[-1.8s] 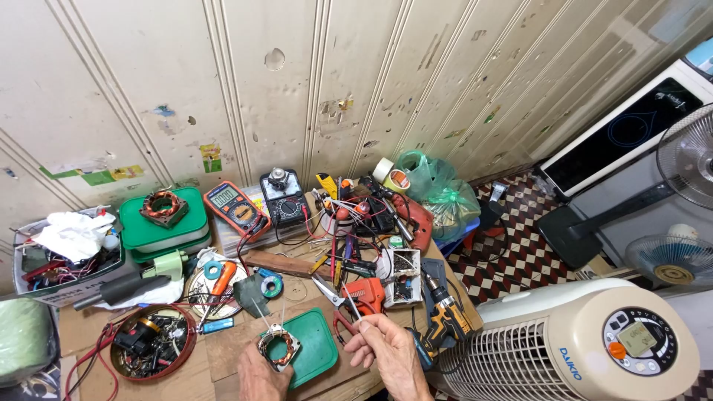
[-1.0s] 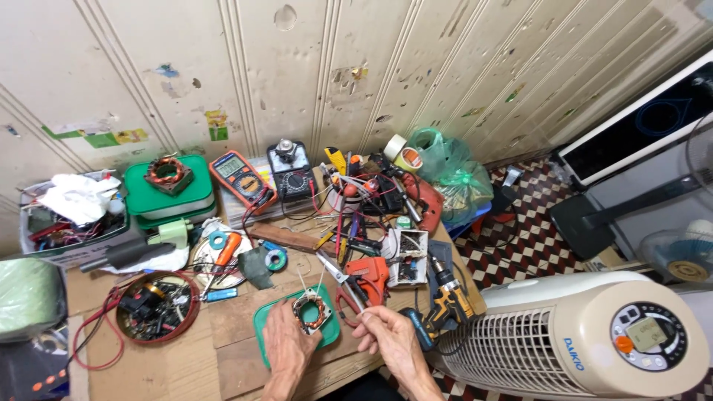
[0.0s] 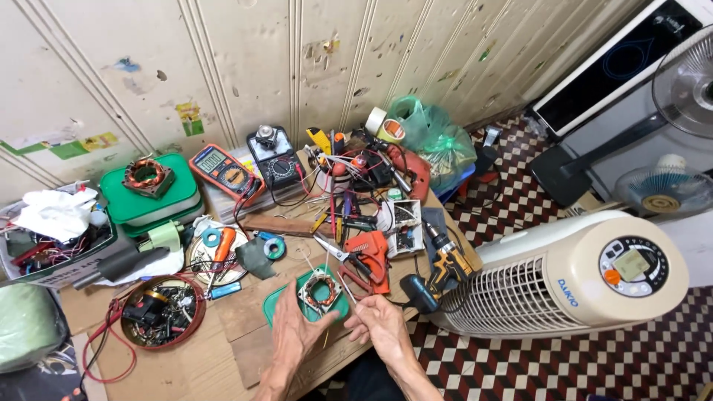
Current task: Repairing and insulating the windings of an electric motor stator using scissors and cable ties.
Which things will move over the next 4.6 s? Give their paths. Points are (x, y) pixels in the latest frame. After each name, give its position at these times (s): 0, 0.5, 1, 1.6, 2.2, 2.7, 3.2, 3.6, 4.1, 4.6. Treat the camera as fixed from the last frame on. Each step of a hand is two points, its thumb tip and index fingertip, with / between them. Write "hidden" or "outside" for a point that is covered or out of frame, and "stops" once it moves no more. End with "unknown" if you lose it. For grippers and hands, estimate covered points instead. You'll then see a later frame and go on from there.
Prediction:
left hand: (335, 315)/(290, 277) (312, 288)/(307, 278) (313, 288)/(310, 283) (314, 288)/(308, 285) (315, 291)/(311, 290) (320, 292)/(313, 284) (320, 289)/(314, 282) (318, 289)/(313, 285) (318, 288)/(314, 284) (324, 303)/(312, 286)
right hand: (360, 306)/(355, 308) (355, 311)/(352, 314) (348, 304)/(346, 297) (325, 296)/(324, 296) (328, 293)/(323, 293) (335, 294)/(331, 295) (348, 308)/(347, 308) (344, 309)/(342, 311) stops

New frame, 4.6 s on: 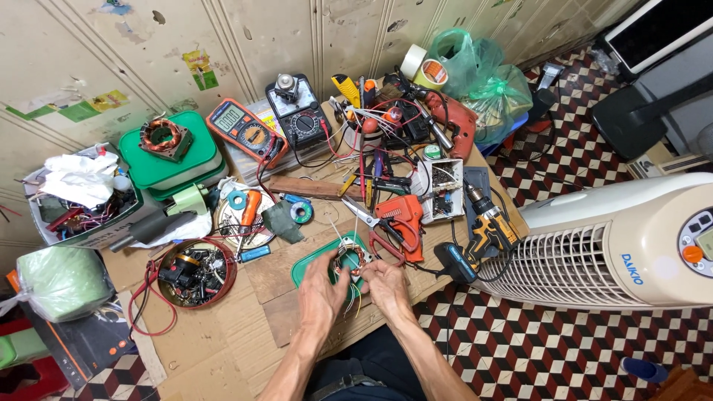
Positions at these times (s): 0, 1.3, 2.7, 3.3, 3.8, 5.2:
white cable tie: hidden (367, 237) (350, 225) (350, 225) (351, 227) hidden
left hand: (344, 270)/(331, 253) (349, 268)/(334, 247) (342, 278)/(339, 250) (341, 277)/(339, 250) (342, 278)/(336, 252) (358, 294)/(330, 257)
right hand: (363, 272)/(360, 274) (362, 253)/(360, 247) (359, 253)/(356, 247) (356, 256)/(354, 248) (354, 256)/(351, 249) (360, 281)/(355, 273)

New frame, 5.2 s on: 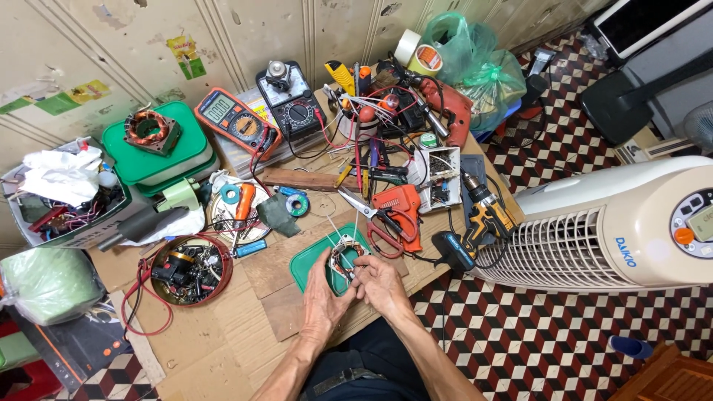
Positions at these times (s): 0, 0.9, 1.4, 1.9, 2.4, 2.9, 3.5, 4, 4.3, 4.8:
white cable tie: hidden (382, 254) (377, 229) (380, 235) (350, 220) (339, 223) hidden hidden hidden hidden
left hand: (357, 284)/(327, 248) (358, 282)/(321, 243) (336, 256)/(325, 239) stops
right hand: (359, 271)/(353, 263) (398, 258)/(394, 247) (385, 243)/(384, 232) (373, 252)/(370, 244) (353, 234)/(350, 228) (339, 221)/(336, 214) (347, 236)/(342, 232) (345, 240)/(341, 238) (343, 239)/(340, 238) (338, 241)/(336, 235)

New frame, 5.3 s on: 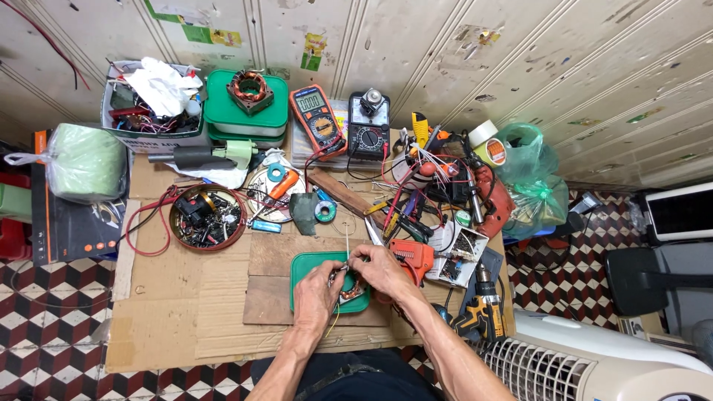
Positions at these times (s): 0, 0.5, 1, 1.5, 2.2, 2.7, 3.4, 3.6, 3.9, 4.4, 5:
white cable tie: hidden hidden (337, 250) (334, 248) (352, 264) (353, 256) (350, 248) (349, 248) stops

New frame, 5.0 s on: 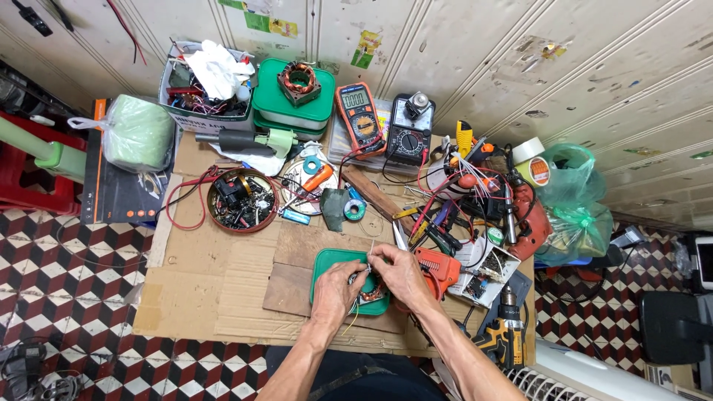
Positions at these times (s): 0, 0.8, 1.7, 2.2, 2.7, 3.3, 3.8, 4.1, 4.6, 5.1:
white cable tie: (371, 250) (373, 252) (371, 262) (378, 252) (384, 253) (385, 253) (386, 253) (384, 254) (378, 250) (378, 248)

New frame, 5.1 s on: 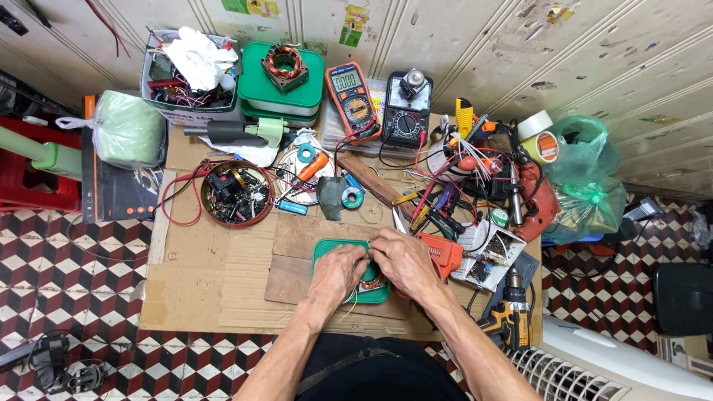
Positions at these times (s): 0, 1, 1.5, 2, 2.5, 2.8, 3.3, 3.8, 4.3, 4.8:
white cable tie: (374, 235) (373, 230) (375, 238) (393, 255) (379, 254) (378, 252) (368, 257) (375, 255) stops
right hand: (374, 253)/(373, 250) (370, 243)/(372, 244) (375, 249)/(376, 251) (410, 236)/(409, 226) (378, 264)/(380, 258) (381, 267)/(379, 261) (381, 269)/(380, 260) (381, 269)/(379, 260) (379, 270)/(378, 259) (390, 254)/(388, 248)

